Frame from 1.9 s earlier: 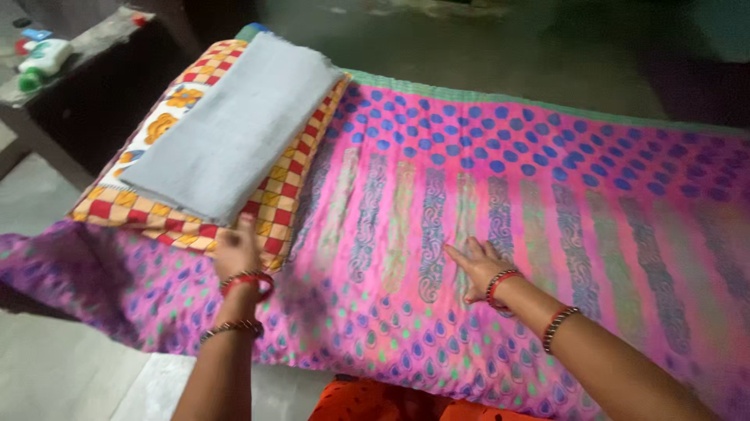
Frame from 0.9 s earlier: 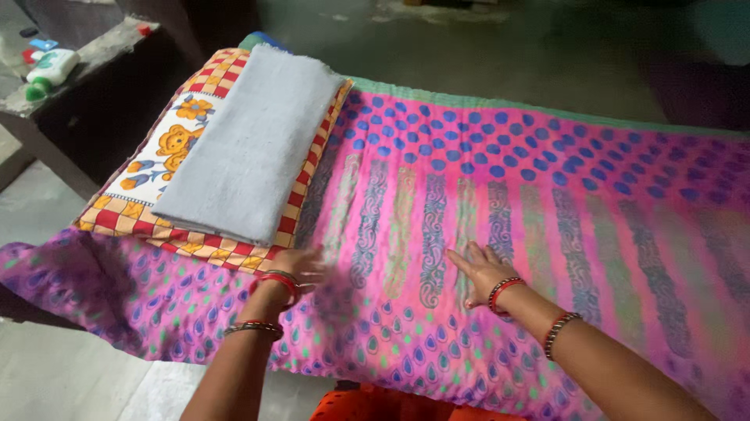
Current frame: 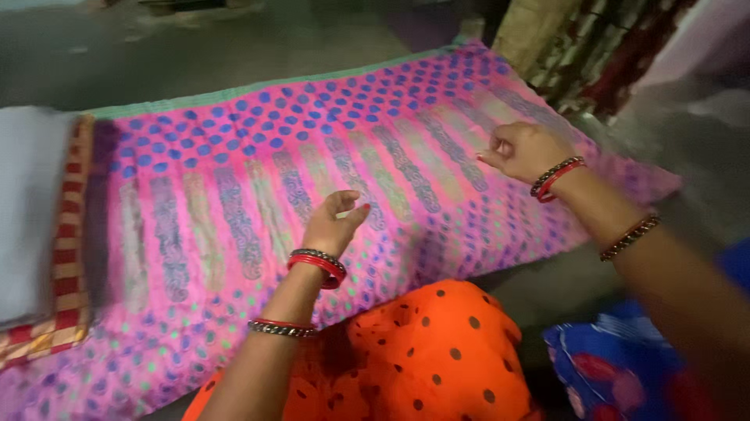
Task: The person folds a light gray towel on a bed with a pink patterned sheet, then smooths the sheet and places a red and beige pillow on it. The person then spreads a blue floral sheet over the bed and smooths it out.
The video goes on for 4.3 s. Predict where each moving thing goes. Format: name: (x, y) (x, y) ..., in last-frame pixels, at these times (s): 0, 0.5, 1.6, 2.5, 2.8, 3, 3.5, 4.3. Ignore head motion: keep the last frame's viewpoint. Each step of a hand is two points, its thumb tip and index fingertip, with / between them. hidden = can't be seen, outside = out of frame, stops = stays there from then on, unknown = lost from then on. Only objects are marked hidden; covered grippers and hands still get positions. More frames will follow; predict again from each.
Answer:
left hand: (366, 207)/(354, 196) (557, 213)/(544, 195) (514, 225)/(491, 198) (573, 228)/(555, 204) (586, 223)/(558, 191) (592, 227)/(560, 188) (569, 225)/(538, 188) (545, 233)/(521, 209)
right hand: (479, 159)/(499, 151) (732, 201)/outside (548, 216)/(554, 182) (546, 206)/(564, 166) (577, 185)/(615, 137) (615, 187)/(665, 142) (583, 205)/(610, 162) (583, 213)/(610, 172)

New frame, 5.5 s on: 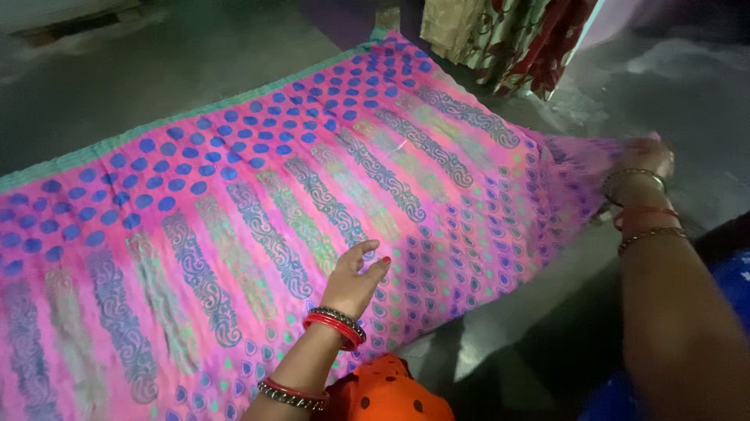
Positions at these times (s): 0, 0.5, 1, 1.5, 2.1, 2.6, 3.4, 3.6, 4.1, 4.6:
pink patterned sheet: (211, 263) (227, 250) (416, 128) stops
red and beige pillow: outside outside outside outside outside outside (416, 142) (380, 165) stops
left hand: (387, 262)/(375, 244) (375, 253)/(367, 240) (423, 210)/(421, 201) (502, 164)/(495, 158) (640, 139)/(628, 134) (633, 176)/(624, 177) outside outside outside outside
right hand: (612, 164)/(627, 161) (499, 225)/(482, 207) (515, 230)/(505, 205) (555, 192)/(566, 164) outside outside outside (597, 41)/(597, 20) (689, 153)/(685, 138) outside

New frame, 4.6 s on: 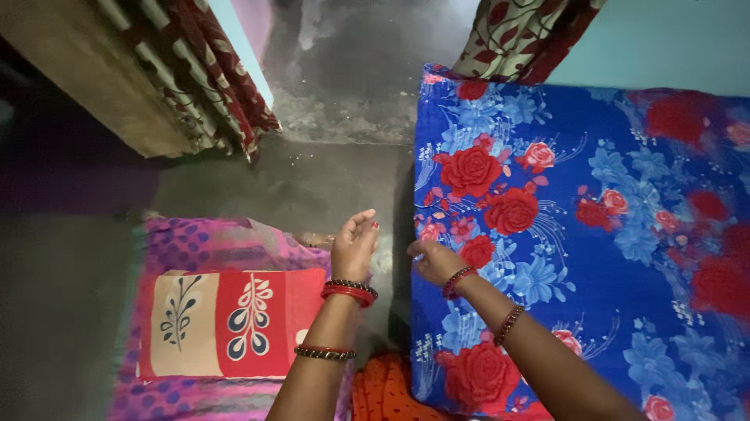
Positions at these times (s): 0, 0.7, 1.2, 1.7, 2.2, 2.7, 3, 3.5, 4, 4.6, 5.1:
left hand: (375, 224)/(373, 213) (407, 257)/(407, 255) (387, 296)/(387, 294) (409, 307)/(405, 300) (435, 364)/(419, 343) (548, 333)/(536, 316) (614, 321)/(597, 306) (691, 332)/(669, 318) (658, 316)/(640, 306) (683, 289)/(677, 265) (695, 259)/(686, 234)
right hand: (417, 263)/(410, 251) (490, 317)/(491, 303) (413, 350)/(411, 319) (416, 337)/(425, 335) (554, 390)/(559, 348) (557, 396)/(556, 350) (605, 397)/(598, 374) (707, 369)/(701, 351) (711, 345)/(707, 324) (721, 253)/(749, 237) (735, 257)/(748, 238)

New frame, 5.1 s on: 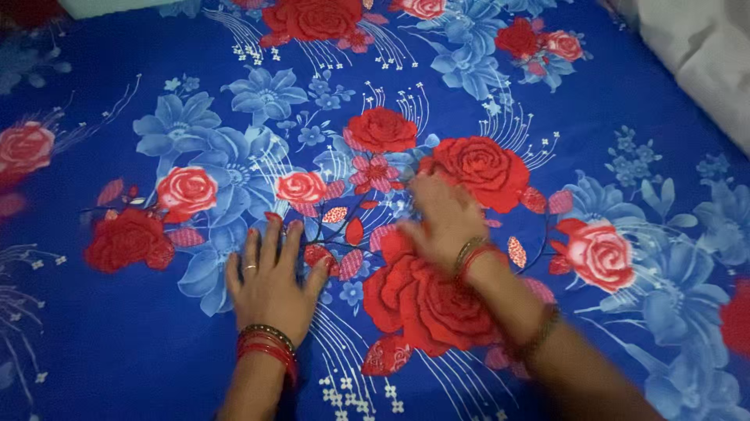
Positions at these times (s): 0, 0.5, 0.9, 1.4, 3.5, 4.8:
blue floral sheet: (357, 222) (357, 222) (357, 222) (357, 222) hidden (375, 410)
left hand: (325, 264)/(294, 223) (295, 211)/(286, 209) (280, 199)/(279, 195) (286, 209)/(278, 197) unknown
right hand: (404, 225)/(414, 183) (447, 161)/(449, 157) (461, 140)/(454, 144) (376, 244)/(376, 197) outside (377, 376)/(409, 313)

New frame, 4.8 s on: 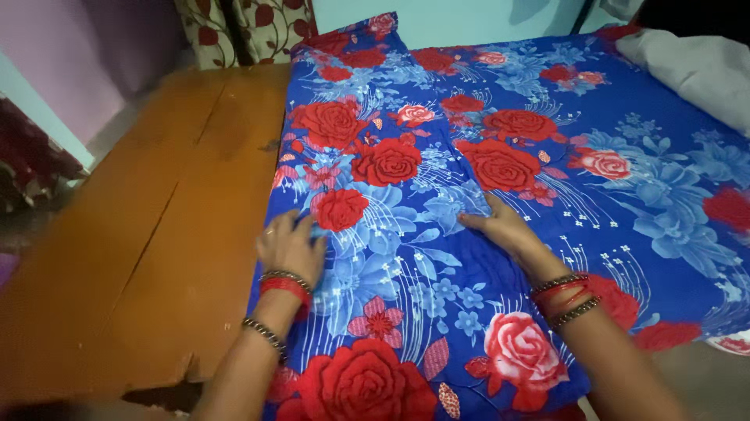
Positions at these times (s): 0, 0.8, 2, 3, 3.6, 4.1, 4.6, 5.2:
blue floral sheet: (469, 199) (464, 196) (463, 185) (610, 193) (596, 203) (615, 207) (612, 211) (597, 192)
left hand: (327, 241)/(317, 219) (304, 256)/(282, 235) (320, 323)/(325, 298) (707, 342)/(726, 326) (524, 287)/(512, 245) (513, 359)/(503, 316) outside (456, 259)/(455, 259)
right hand: (460, 217)/(478, 194) (440, 222)/(436, 192) (284, 219)/(292, 206) (696, 241)/(693, 257) (606, 255)/(641, 239) (609, 392)/(623, 301) outside (655, 218)/(668, 225)

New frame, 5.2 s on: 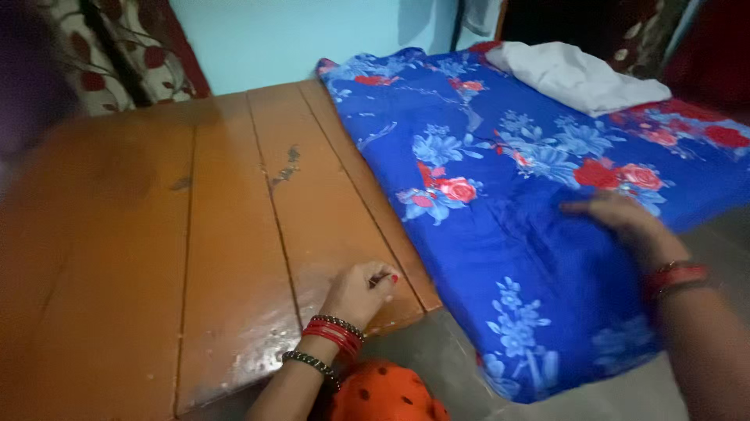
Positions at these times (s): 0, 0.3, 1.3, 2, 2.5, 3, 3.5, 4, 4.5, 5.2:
blue floral sheet: (516, 187) (477, 186) (418, 208) (372, 199) (267, 241) (250, 243) (258, 241) (269, 233) (261, 232) (258, 244)
left hand: (391, 280)/(392, 278) (267, 240)/(270, 230) (244, 280)/(229, 254) (264, 267)/(261, 260) outside (105, 387)/(61, 368) outside (170, 274)/(148, 261) (151, 270)/(125, 266) (159, 294)/(146, 296)
right hand: (563, 203)/(577, 206) (328, 201)/(319, 189) (407, 209)/(422, 200) (211, 218)/(218, 190) (301, 200)/(309, 176) (223, 307)/(210, 275) (211, 309)/(194, 276) (220, 248)/(214, 227) (288, 187)/(301, 175) (320, 200)/(325, 194)

